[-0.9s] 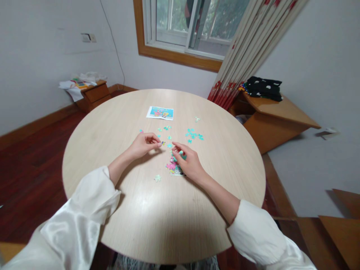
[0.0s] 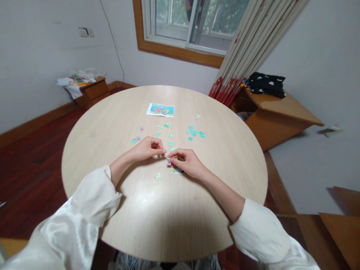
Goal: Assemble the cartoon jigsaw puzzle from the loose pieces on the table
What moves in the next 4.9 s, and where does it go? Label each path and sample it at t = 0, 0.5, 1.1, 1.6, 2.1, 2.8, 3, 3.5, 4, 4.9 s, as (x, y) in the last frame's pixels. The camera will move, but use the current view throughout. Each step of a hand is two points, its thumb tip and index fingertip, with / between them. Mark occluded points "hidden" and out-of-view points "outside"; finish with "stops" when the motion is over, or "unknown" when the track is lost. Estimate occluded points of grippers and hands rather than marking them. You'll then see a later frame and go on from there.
multicolored edge puzzle piece: (166, 154) (169, 170) stops
pale green puzzle piece: (158, 176) (158, 176) (158, 176) (158, 176) (158, 176) (158, 176) (158, 176) (158, 178) (160, 172) (165, 160)
left hand: (168, 154)/(161, 155) (167, 153)/(160, 154) (168, 159)/(160, 158) (170, 170)/(160, 164) (169, 168)/(160, 165) (161, 147)/(154, 149) (155, 138)/(149, 142) (145, 131)/(140, 135) (153, 135)/(146, 139) (167, 159)/(169, 156)
right hand: (169, 159)/(167, 160) (169, 167)/(166, 170) (171, 167)/(167, 169) (169, 167)/(167, 168) (171, 167)/(168, 169) (175, 155)/(173, 156) (172, 158)/(169, 160) (158, 181)/(155, 177) (161, 171)/(159, 173) (166, 157)/(169, 155)

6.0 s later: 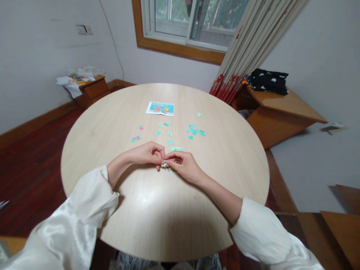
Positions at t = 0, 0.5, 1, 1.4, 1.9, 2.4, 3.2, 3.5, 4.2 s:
left hand: (167, 165)/(163, 164) (167, 166)/(158, 162) (165, 168)/(162, 166) (164, 169)/(162, 166) (165, 169)/(162, 166) (164, 169)/(162, 167) (157, 134)/(151, 136) (135, 123)/(132, 126) (141, 139)/(139, 137)
right hand: (162, 161)/(162, 161) (165, 163)/(161, 163) (168, 162)/(164, 164) (169, 162)/(165, 165) (169, 163)/(164, 165) (169, 162)/(164, 165) (175, 154)/(174, 155) (177, 153)/(175, 153) (178, 152)/(176, 153)

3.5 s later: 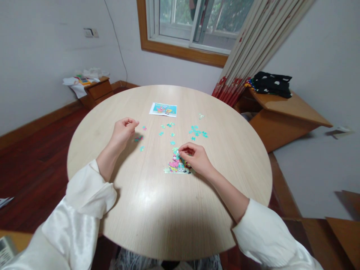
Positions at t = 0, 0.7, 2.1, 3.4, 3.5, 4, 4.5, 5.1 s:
pink and turquoise puzzle piece: (144, 127) (144, 127) (144, 135) (149, 137) stops
left hand: (139, 123)/(136, 126) (144, 139)/(142, 137) (148, 138)/(148, 138) unknown

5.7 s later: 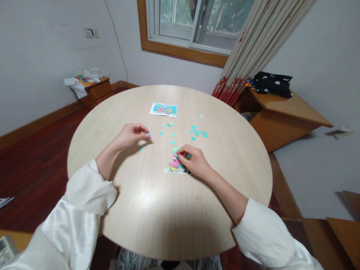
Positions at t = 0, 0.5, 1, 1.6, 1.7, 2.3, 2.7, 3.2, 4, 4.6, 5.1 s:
pink and turquoise puzzle piece: (148, 135) (150, 135) (150, 135) (150, 133) (150, 134) (151, 136) (151, 136) (151, 136) (158, 136) (171, 149) (170, 146)
left hand: (153, 137)/(148, 134) (152, 135)/(151, 133) (153, 136)/(149, 134) (154, 135)/(152, 133) (154, 135)/(152, 134) (154, 137)/(151, 135) (154, 137)/(151, 135) (154, 136)/(152, 135) (159, 134)/(158, 133) (170, 142)/(167, 140) (167, 145)/(168, 139)
right hand: (180, 155)/(177, 157) (180, 155)/(177, 158) (180, 155)/(176, 158) (179, 156)/(176, 158) (179, 156)/(176, 158) (179, 156)/(176, 158) (179, 156)/(176, 158) (180, 155)/(176, 157) (168, 163)/(174, 146) (172, 154)/(172, 145) (178, 149)/(173, 144)

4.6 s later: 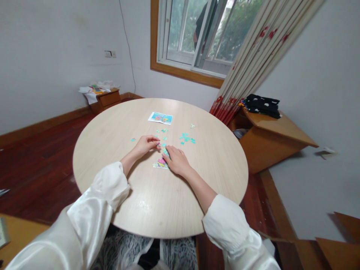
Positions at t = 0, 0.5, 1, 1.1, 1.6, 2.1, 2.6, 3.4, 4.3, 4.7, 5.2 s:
left hand: (162, 143)/(159, 142) (159, 146)/(161, 141) (161, 143)/(163, 140) (162, 143)/(163, 141) (162, 145)/(163, 142) (163, 145)/(163, 144) (160, 147)/(164, 142) (161, 147)/(163, 142) (163, 149)/(161, 143) stops
right hand: (163, 154)/(164, 147) (168, 151)/(165, 147) (175, 141)/(170, 144) (176, 140)/(171, 143) (174, 142)/(170, 145) stops

